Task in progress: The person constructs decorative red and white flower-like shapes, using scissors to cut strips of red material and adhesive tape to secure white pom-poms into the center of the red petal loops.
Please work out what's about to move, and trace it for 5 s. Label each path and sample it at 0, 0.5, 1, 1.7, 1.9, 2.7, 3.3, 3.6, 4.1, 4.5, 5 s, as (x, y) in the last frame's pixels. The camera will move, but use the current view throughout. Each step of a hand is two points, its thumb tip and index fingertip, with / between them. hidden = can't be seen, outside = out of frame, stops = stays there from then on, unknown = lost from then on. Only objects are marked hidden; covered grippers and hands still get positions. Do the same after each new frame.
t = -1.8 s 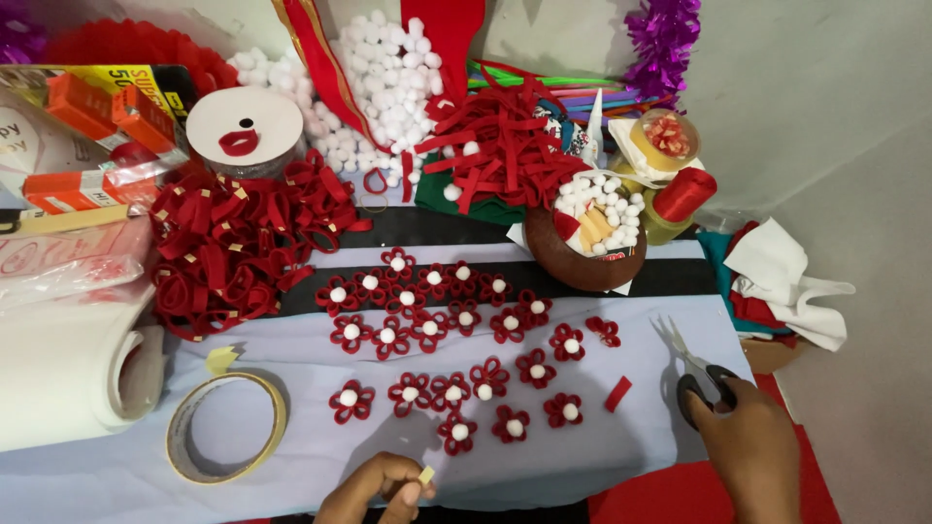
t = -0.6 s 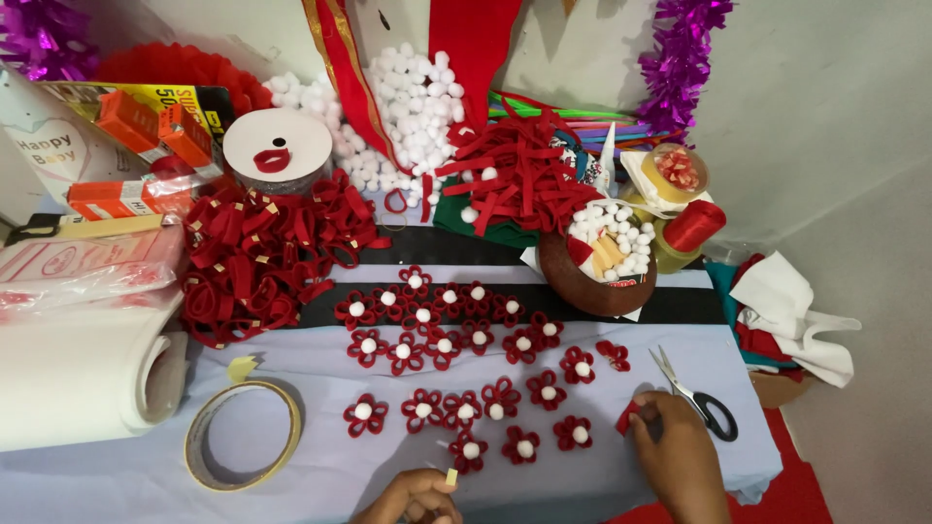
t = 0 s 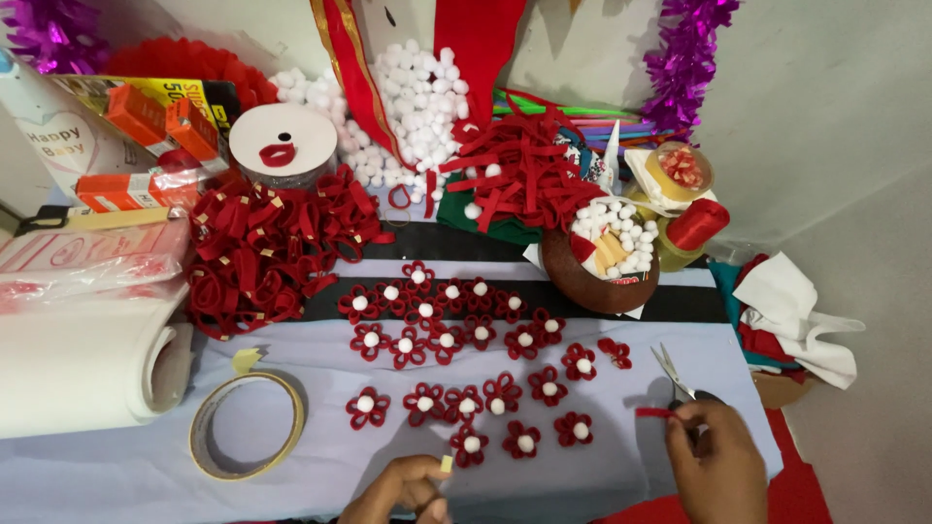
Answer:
short red fabric strip: (655, 413) (489, 498) (483, 498) (494, 493) (484, 493) (403, 463) stops
small yellowish tape piece: (446, 464) (496, 459) (458, 431) (488, 449) (475, 451) (373, 422) (375, 421) stops
white pom-pom: (497, 406) (497, 406) (497, 406) (497, 406) (497, 406) (498, 402) (502, 389) (500, 397) (498, 401) (500, 401) (506, 389)
left hand: (446, 503)/(448, 471) (507, 515)/(493, 464) (480, 496)/(461, 432) (487, 501)/(484, 454) (476, 501)/(470, 455) (394, 465)/(370, 422) (396, 466)/(373, 422) (397, 467)/(376, 422) (398, 471)/(380, 423) stops

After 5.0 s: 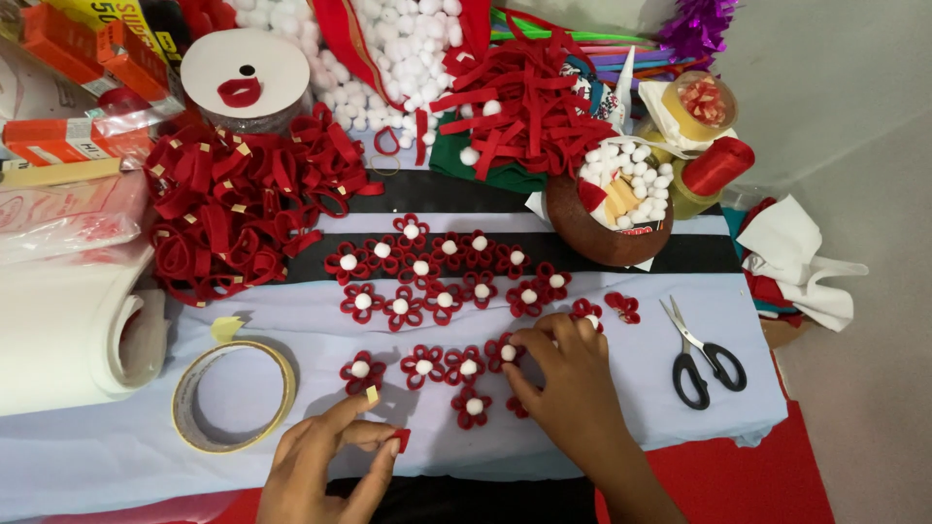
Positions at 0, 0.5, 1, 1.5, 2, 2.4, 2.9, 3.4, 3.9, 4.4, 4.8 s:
short red fabric strip: (400, 440) (400, 439) (474, 463) (484, 457) (491, 459) (507, 488) (485, 464) (495, 468) stops
small yellowish tape piece: (371, 394) (371, 393) (450, 424) (466, 421) (455, 408) (498, 447) (525, 430) (539, 448) (513, 481) (515, 472) (517, 466)
left hand: (394, 441)/(373, 397) (394, 440)/(370, 396) (465, 464)/(448, 429) (474, 462)/(460, 427) (487, 465)/(461, 415) (496, 483)/(499, 452) (479, 467)/(470, 428) (496, 473)/(496, 455) (500, 477)/(498, 470) (507, 477)/(504, 479) (502, 470)/(495, 482)
right hand: (507, 366)/(513, 341) (524, 370)/(528, 345) (478, 469)/(479, 456) (492, 458)/(496, 459) (499, 461)/(504, 456) (514, 445)/(505, 424) (512, 470)/(540, 424) (513, 473)/(551, 443) (518, 476)/(520, 474) (516, 468)/(522, 467) (514, 463)/(527, 472)

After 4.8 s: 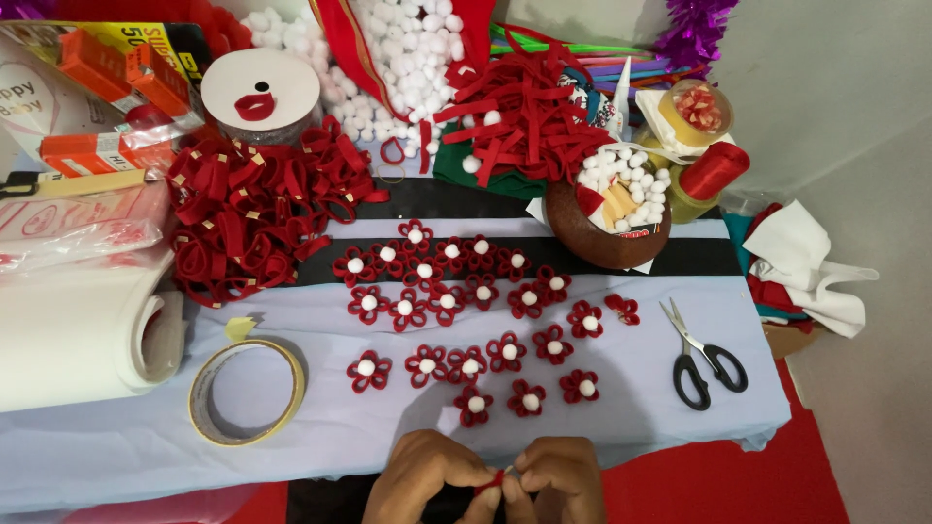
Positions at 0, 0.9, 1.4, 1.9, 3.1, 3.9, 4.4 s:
short red fabric strip: (491, 482) (487, 489) (516, 474) (512, 468) (508, 498) (521, 448) (513, 460)
left hand: (496, 477)/(489, 488) (487, 486)/(483, 474) (346, 405)/(356, 363) (349, 405)/(361, 371) (452, 486)/(464, 447) (513, 471)/(521, 429) (519, 468)/(519, 434)
right hand: (509, 470)/(522, 480) (500, 490)/(502, 492) (524, 478)/(533, 479) (519, 472)/(524, 470) (520, 504)/(530, 505) (526, 461)/(537, 462) (524, 468)/(532, 477)

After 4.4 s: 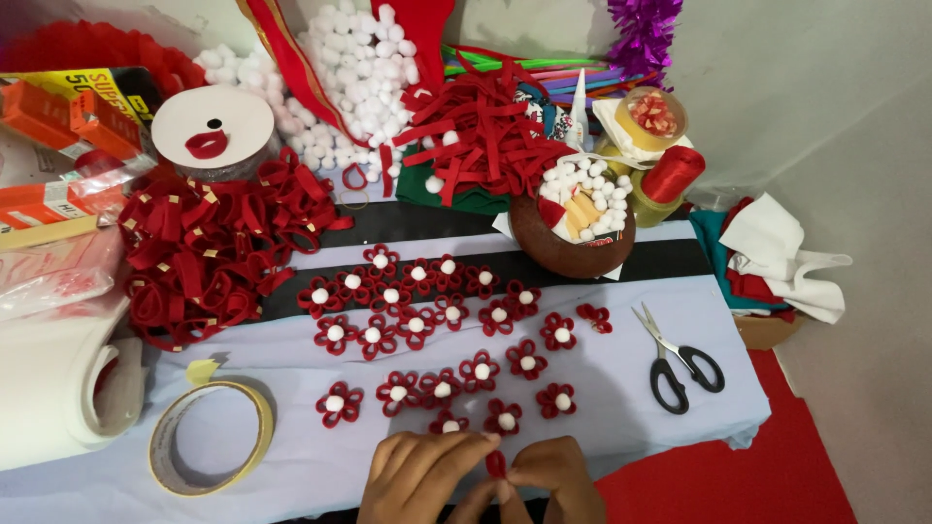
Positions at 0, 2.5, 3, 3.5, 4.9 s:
black-handled scissors: (673, 355) (673, 355) (673, 355) (677, 364) (627, 452)
roll of yellowish tape: (211, 438) (211, 438) (211, 438) (211, 438) (323, 481)
short red fabric strip: (495, 464) (598, 343) (593, 342) (591, 332) (591, 332)
right hand: (503, 470)/(511, 479) (599, 360)/(597, 348) (582, 350)/(593, 356) (676, 378)/(692, 357) (602, 402)/(603, 427)

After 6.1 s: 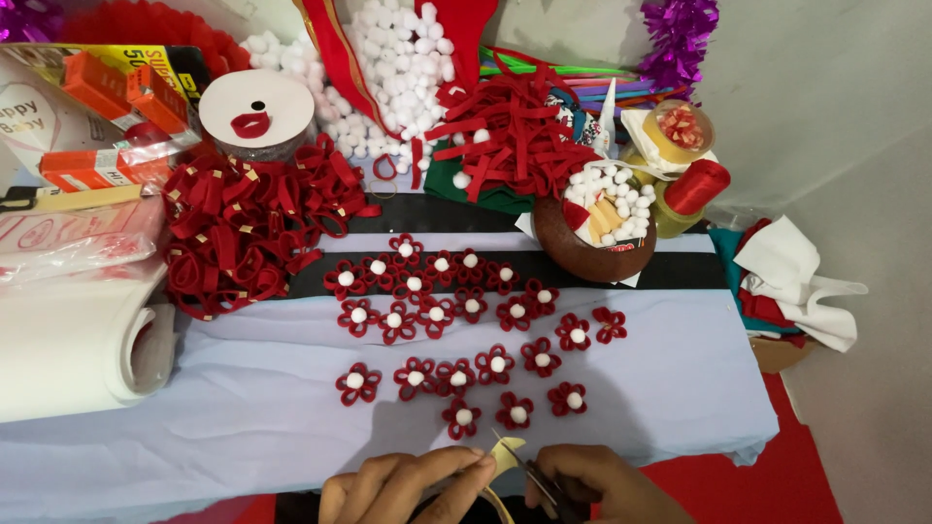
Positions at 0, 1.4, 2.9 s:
black-handled scissors: (542, 480) (562, 485) (497, 499)
roll of yellowish tape: (489, 502) (247, 434) (221, 417)
small yellowish tape piece: (508, 450) (550, 447) (458, 497)
left hand: (473, 476)/(493, 451) (304, 448)/(248, 372) (437, 490)/(441, 498)
right hand: (525, 521)/(527, 505) (561, 472)/(541, 492) (522, 503)/(527, 494)

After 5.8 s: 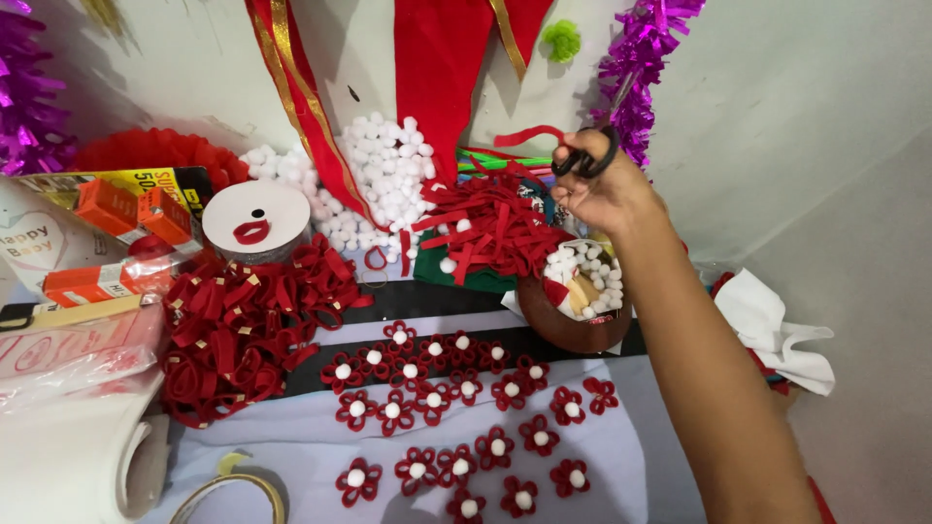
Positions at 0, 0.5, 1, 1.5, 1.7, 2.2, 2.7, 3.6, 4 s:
black-handled scissors: (600, 135) outside outside (532, 522) outside outside outside outside outside
small yellowish tape piece: hidden hidden (381, 439) (471, 454) (478, 455) (417, 412) (418, 412) (486, 468) (483, 467)
long red fabric strip: (530, 134) outside outside outside outside outside outside outside outside
right hand: (564, 138)/(570, 149) (520, 502)/outside outside outside outside outside outside/(508, 503) outside outside

